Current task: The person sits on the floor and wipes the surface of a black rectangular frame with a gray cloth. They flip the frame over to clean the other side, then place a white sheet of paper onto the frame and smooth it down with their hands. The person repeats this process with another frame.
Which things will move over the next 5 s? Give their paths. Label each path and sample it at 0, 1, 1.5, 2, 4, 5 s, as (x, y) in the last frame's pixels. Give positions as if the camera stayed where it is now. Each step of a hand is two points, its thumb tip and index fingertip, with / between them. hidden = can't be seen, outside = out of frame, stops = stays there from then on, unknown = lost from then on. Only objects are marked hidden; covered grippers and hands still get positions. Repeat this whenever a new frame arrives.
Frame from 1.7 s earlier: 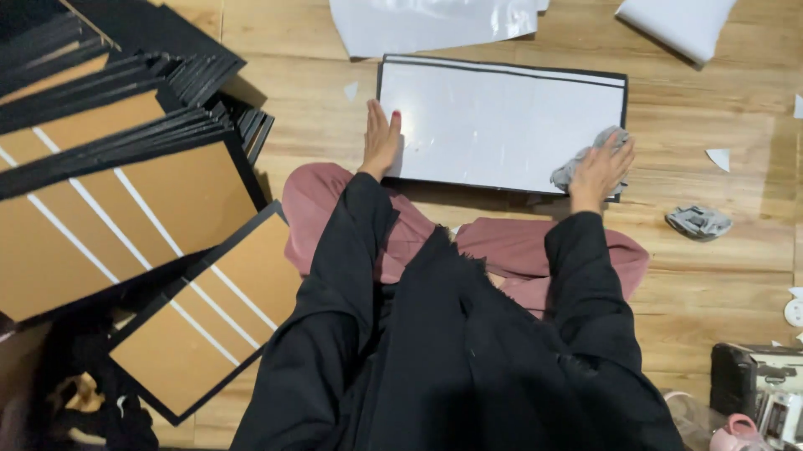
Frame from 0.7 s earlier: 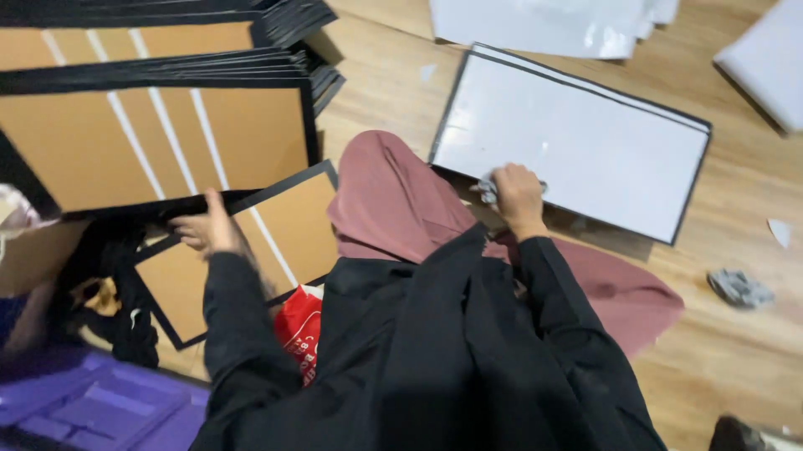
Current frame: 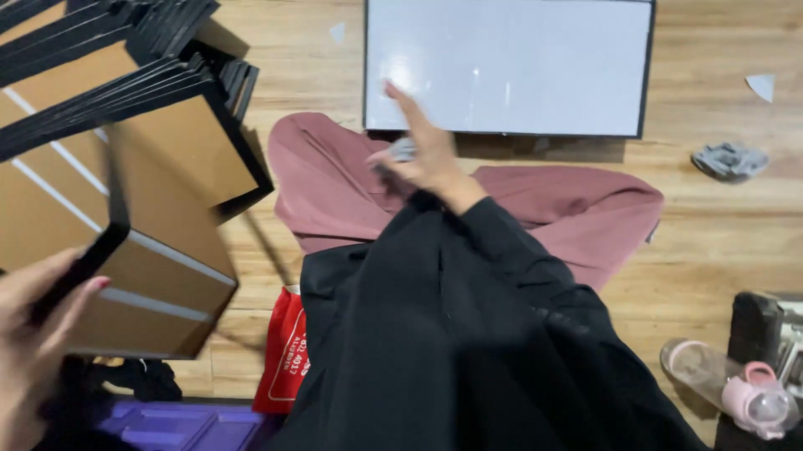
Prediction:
gray wiping cloth: (399, 155) (623, 120) (631, 109) (676, 120) hidden hidden
black-edged cardboard frame: (144, 257) (496, 81) (506, 62) stops
white paper sheet: outside outside hidden hidden (506, 50) (503, 32)
left hand: (106, 283)/(103, 254) (424, 6)/outside (384, 87)/(356, 54) (335, 26)/outside unknown
right hand: (373, 157)/(395, 89) (626, 87)/(647, 83) (636, 78)/(657, 78) (725, 83)/(709, 101) (725, 39)/(721, 59) (652, 14)/(658, 23)

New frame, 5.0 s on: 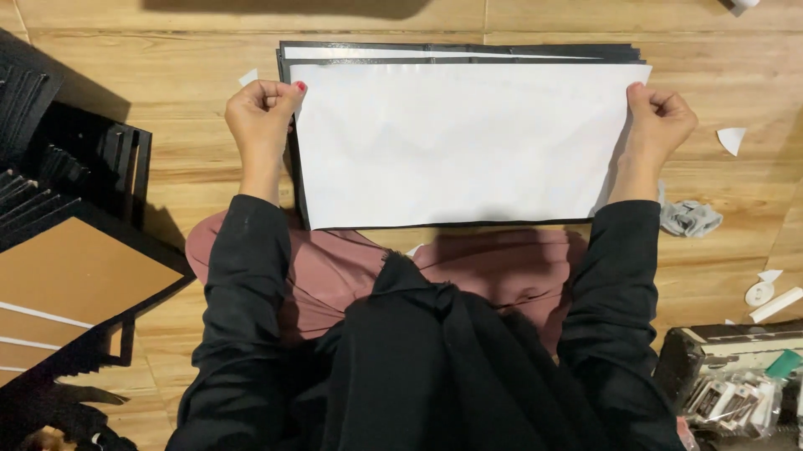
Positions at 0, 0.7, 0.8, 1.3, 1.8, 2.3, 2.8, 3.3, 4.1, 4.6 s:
gray wiping cloth: hidden hidden hidden hidden hidden hidden hidden (647, 218) (647, 218) (641, 238)
left hand: (299, 84)/(291, 99) (300, 93)/(292, 105) (301, 93)/(293, 103) (301, 88)/(290, 105) (303, 91)/(291, 107) (304, 93)/(281, 114) (303, 90)/(288, 81) (454, 166)/(424, 106) (428, 154)/(414, 108) (329, 149)/(303, 112)
right hand: (635, 85)/(639, 102) (631, 85)/(636, 95) (629, 89)/(636, 94) (627, 87)/(635, 96) (625, 90)/(635, 97) (625, 90)/(643, 102) (640, 98)/(665, 84) (458, 127)/(494, 84) (515, 125)/(558, 93) (653, 239)/(674, 213)

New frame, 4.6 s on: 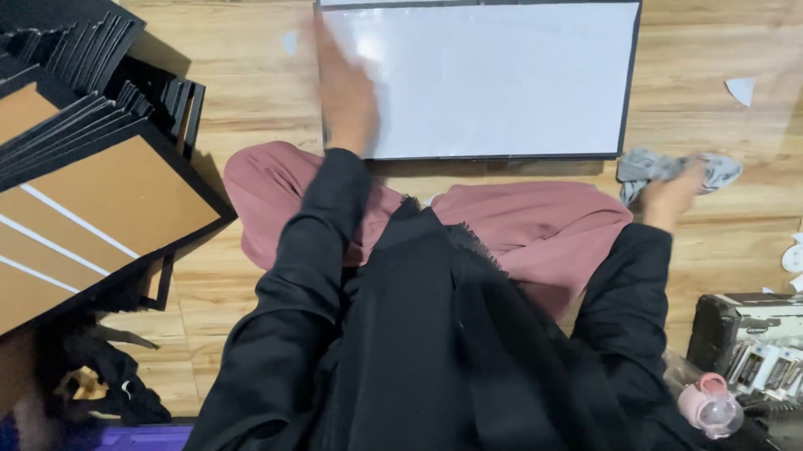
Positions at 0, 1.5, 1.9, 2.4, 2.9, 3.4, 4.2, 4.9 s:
gray wiping cloth: (647, 169) (372, 60) (363, 109) (359, 114) (426, 121) (436, 126) stops
left hand: (346, 72)/(324, 31) (313, 56)/(304, 40) (317, 58)/(312, 41) (311, 58)/(312, 39) (344, 156)/(326, 136) (335, 126)/(338, 137) (331, 141)/(332, 141) (339, 140)/(336, 147)
right hand: (664, 181)/(683, 151) (354, 75)/(342, 64) (362, 130)/(352, 116) (371, 126)/(358, 108) (439, 103)/(434, 82) (446, 104)/(444, 86) (445, 109)/(443, 92) (443, 110)/(443, 91)

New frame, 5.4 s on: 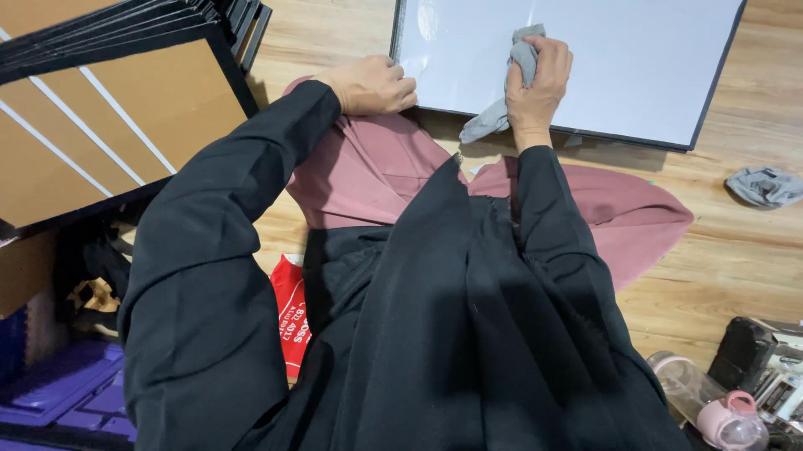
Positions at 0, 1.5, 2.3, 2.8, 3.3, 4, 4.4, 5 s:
gray wiping cloth: (512, 80) (493, 20) (540, 163) (589, 32) (669, 29) (775, 37) (562, 118) (535, 4)
left hand: (406, 91)/(400, 95) (478, 20)/outside (445, 0)/outside (463, 8)/outside (465, 8)/outside (472, 3)/outside (499, 36)/outside (430, 3)/outside
right hand: (520, 65)/(527, 45) (483, 84)/(472, 43) (553, 176)/(542, 164) (566, 30)/outside (660, 37)/(682, 7) (740, 50)/(775, 21) (563, 122)/(559, 112) (533, 14)/outside

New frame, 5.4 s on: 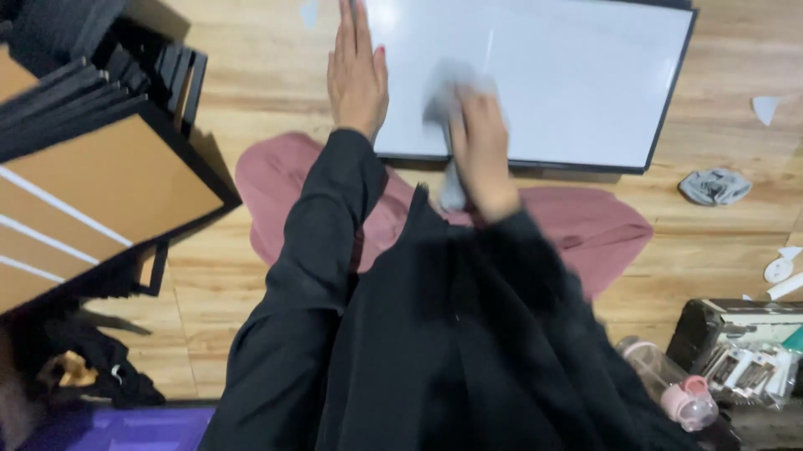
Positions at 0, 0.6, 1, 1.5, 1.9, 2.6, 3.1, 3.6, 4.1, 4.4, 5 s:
gray wiping cloth: (449, 106) (432, 106) (430, 128) (386, 156) (390, 97) (539, 56) (628, 36) (599, 139) (631, 166) (689, 118) (603, 170)
left hand: (377, 53)/(359, 12) (379, 54)/(361, 17) (365, 56)/(352, 29) (365, 56)/(345, 19) (322, 55)/(343, 18) (408, 61)/(390, 9) (413, 60)/(405, 7) (422, 60)/(419, 12) (429, 76)/(418, 23) (430, 111)/(417, 61) (432, 107)/(414, 55)
right hand: (452, 125)/(451, 107) (425, 130)/(415, 115) (433, 123)/(439, 108) (395, 173)/(381, 150) (383, 93)/(379, 74) (546, 53)/(585, 14) (630, 63)/(656, 33) (528, 117)/(548, 88) (634, 140)/(644, 124) (681, 130)/(704, 117) (595, 171)/(597, 157)

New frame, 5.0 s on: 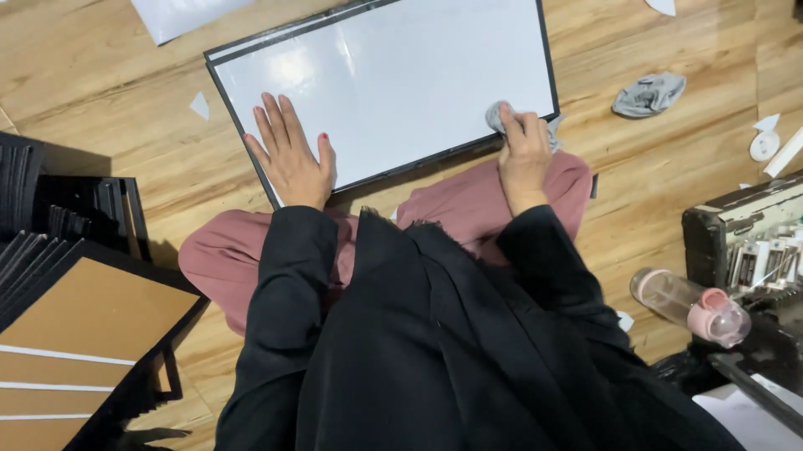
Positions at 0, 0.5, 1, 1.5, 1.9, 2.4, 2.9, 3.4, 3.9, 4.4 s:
gray wiping cloth: (512, 121) (529, 135) (542, 136) (559, 109) (541, 123) (514, 126) (525, 101) (507, 131) (516, 122) (526, 119)
right hand: (505, 125)/(501, 112) (542, 136)/(528, 129) (556, 124)/(538, 116) (549, 109)/(548, 109) (530, 120)/(522, 109) (515, 123)/(516, 116) (519, 109)/(517, 104) (517, 114)/(511, 114) (512, 122)/(505, 107) (524, 112)/(528, 106)

